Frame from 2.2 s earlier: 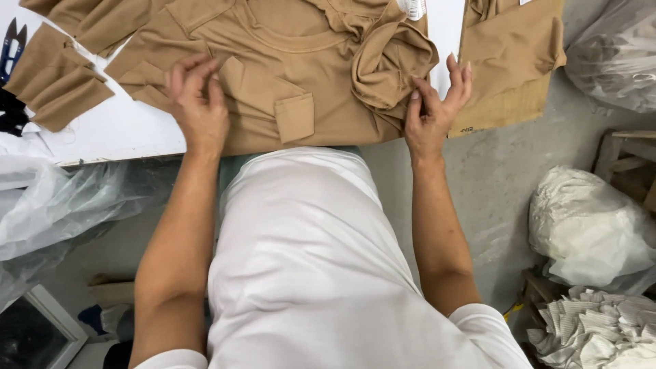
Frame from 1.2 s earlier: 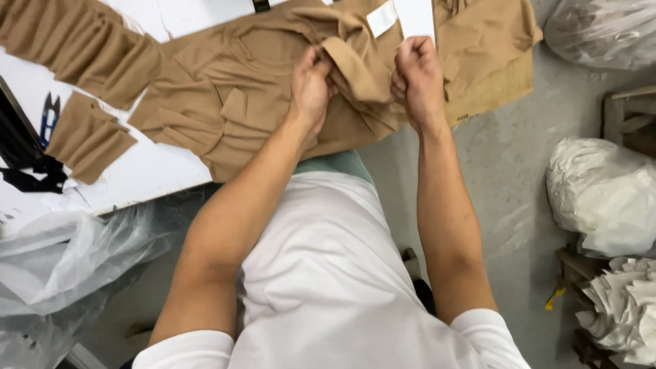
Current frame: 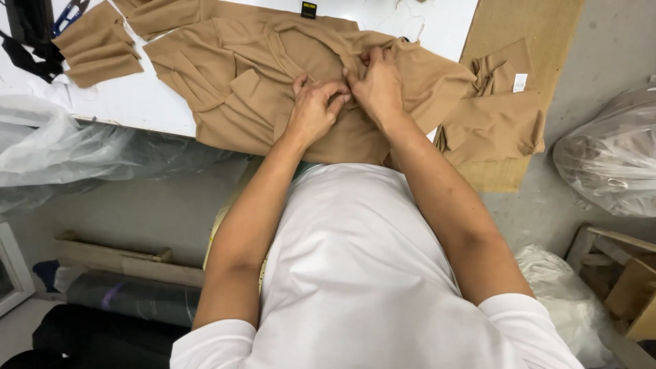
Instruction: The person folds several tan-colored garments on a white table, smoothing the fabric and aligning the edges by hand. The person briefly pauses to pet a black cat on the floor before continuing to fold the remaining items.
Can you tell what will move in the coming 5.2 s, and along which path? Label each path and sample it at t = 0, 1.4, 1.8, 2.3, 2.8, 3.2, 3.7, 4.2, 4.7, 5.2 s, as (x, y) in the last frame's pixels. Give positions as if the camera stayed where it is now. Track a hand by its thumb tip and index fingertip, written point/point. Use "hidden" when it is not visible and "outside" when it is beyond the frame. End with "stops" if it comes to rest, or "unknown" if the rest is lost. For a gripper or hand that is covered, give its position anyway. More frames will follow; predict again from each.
tan shirt: (297, 87) (298, 102) (299, 103) (294, 93) (292, 94) (303, 97) (322, 99) (316, 87) (316, 89) (328, 80)
left hand: (345, 98)/(347, 97) (330, 81)/(332, 74) (325, 101)/(321, 93) (319, 121)/(323, 115) (313, 77)/(328, 49) (303, 62)/(296, 20) (236, 31)/(238, 31) (226, 34)/(226, 20) (256, 91)/(249, 56) (261, 90)/(258, 55)
right hand: (344, 70)/(363, 59) (373, 93)/(357, 75) (377, 94)/(364, 79) (379, 93)/(358, 78) (380, 96)/(366, 82) (310, 100)/(324, 62) (467, 118)/(464, 119) unknown

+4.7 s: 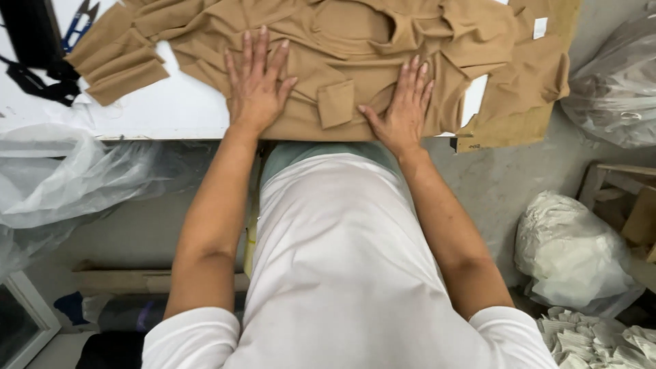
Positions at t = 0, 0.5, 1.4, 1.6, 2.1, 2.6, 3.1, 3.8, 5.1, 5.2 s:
tan shirt: (343, 67) (356, 55) (372, 64) (372, 64) (372, 64) (365, 69) (357, 75) (357, 67) (361, 65) (355, 68)
bunch of tan fabric cuffs: (123, 68) (123, 68) (130, 66) (116, 70) (313, 76) (412, 86) (402, 87) hidden (345, 86) (345, 86)
left hand: (298, 78)/(288, 40) (305, 75)/(297, 38) (110, 94)/(99, 93) (95, 103)/(90, 108) (281, 74)/(271, 36) (391, 56)/(385, 56) (382, 61)/(385, 61) (275, 50)/(270, 44) (289, 61)/(278, 41) (255, 66)/(242, 52)
right hand: (360, 103)/(405, 63) outside (386, 97)/(413, 65) (425, 110)/(454, 93) (495, 78)/(507, 78) unknown

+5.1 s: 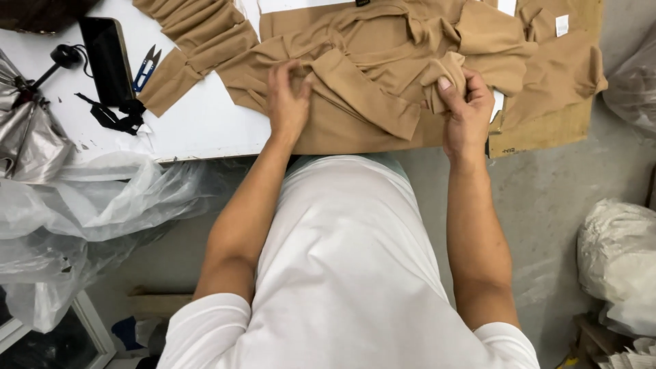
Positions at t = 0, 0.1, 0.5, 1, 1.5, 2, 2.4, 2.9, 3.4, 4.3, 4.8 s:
tan shirt: (374, 77) (366, 77) (369, 80) (386, 79) (336, 80) (323, 82) (334, 88) (559, 134) (556, 96) (552, 62) (552, 62)
left hand: (307, 78)/(297, 62) (278, 85)/(267, 74) (242, 94)/(223, 93) (277, 90)/(253, 73) (270, 91)/(256, 80) (314, 103)/(308, 78) (254, 97)/(243, 80) (282, 114)/(266, 98) (296, 107)/(277, 95) (318, 120)/(306, 111) (267, 83)/(269, 93)
right hand: (442, 80)/(446, 70) (429, 78)/(430, 68) (435, 110)/(480, 98) (486, 113)/(494, 102) (310, 148)/(304, 115) (345, 103)/(377, 88) (348, 112)/(364, 90) (591, 167)/(611, 130) unknown

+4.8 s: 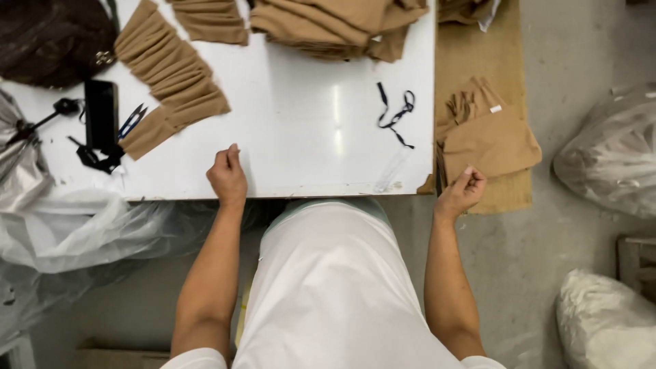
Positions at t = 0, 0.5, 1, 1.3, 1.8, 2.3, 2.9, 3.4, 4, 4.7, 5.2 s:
tan shirt: (328, 15) (328, 15) outside outside outside (335, 108) (319, 139) (311, 148) (301, 148) (311, 149) (313, 143)
left hand: (232, 147)/(234, 155) (253, 93)/(246, 83) (339, 27)/outside (357, 39)/outside outside (312, 178)/(322, 157) (312, 159)/(295, 135) (269, 143)/(280, 139) (253, 152)/(272, 143) (284, 167)/(290, 177) (192, 153)/(211, 136)
right hand: (469, 169)/(467, 170) (338, 181)/(348, 162) (379, 205)/(381, 195) (364, 184)/(363, 174) (359, 147)/(354, 139) (381, 90)/(348, 76) (319, 137)/(292, 145) (291, 161)/(307, 127) (269, 174)/(295, 135) (303, 150)/(302, 158) (402, 143)/(390, 141)

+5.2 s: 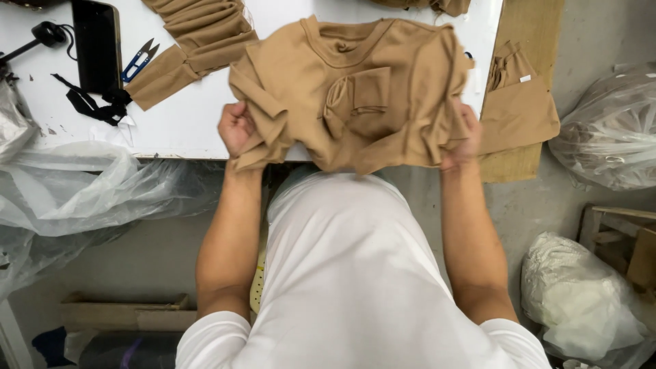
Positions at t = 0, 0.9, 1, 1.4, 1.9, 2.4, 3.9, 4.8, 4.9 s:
tan shirt: (348, 97) (347, 103) (345, 103) (345, 100) (338, 100) (335, 104) (348, 95) (329, 108) (330, 110)
bunch of tan fabric cuffs: (158, 77) (158, 77) (158, 77) (158, 77) (158, 77) (158, 77) (163, 69) (341, 97) (356, 116)
left hand: (238, 101)/(259, 81) (214, 111)/(211, 108) (206, 110)/(197, 104) (317, 110)/(320, 104) (376, 97)/(376, 95) (382, 115)/(384, 112) (154, 90)/(135, 66) (330, 126)/(320, 112) (333, 139)/(327, 117)
right hand: (459, 105)/(446, 102) (480, 96)/(474, 97) (484, 95)/(480, 92) (492, 79)/(492, 81) (434, 88)/(434, 93) (420, 108)/(412, 106) (387, 116)/(389, 105) (392, 130)/(390, 105) (391, 131)/(389, 106)

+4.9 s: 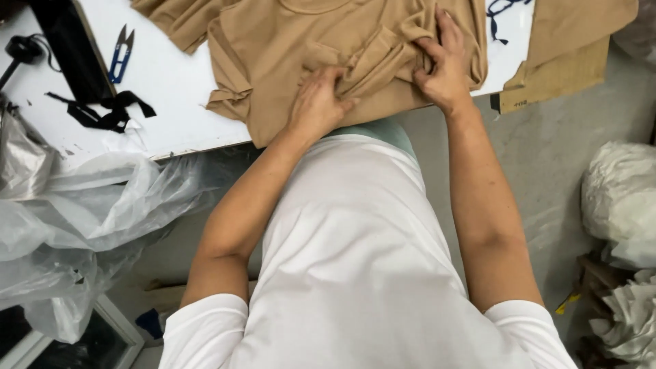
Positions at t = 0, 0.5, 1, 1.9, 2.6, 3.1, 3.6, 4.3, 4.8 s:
tan shirt: (343, 62) (344, 69) (355, 62) (351, 42) (360, 37) (365, 39) (291, 58) (296, 42) (305, 47)
bunch of tan fabric cuffs: (377, 64) (404, 55) (389, 66) (369, 75) (369, 75) (369, 75) hidden hidden hidden
navy ribbon with white strip: (502, 12) (502, 12) (502, 12) (502, 12) (502, 12) (502, 12) (502, 12) (502, 12) (224, 51)
black smartphone: (74, 49) (74, 49) (74, 49) (74, 49) (74, 49) (74, 49) (74, 49) (66, 23) (54, 55)
left hand: (355, 97)/(343, 72) (393, 74)/(400, 61) (347, 73)/(325, 59) (276, 76)/(263, 70) (235, 75)/(208, 71) (228, 76)/(192, 64) (213, 76)/(206, 72) (101, 37)/(50, 28) (218, 75)/(210, 66)
right hand: (420, 69)/(414, 38) (418, 67)/(415, 41) (424, 66)/(423, 48) (420, 64)/(444, 21) (469, 28)/(513, 11) (479, 33)/(495, 29) (291, 92)/(302, 41) (295, 112)/(296, 61) (329, 69)/(374, 40)

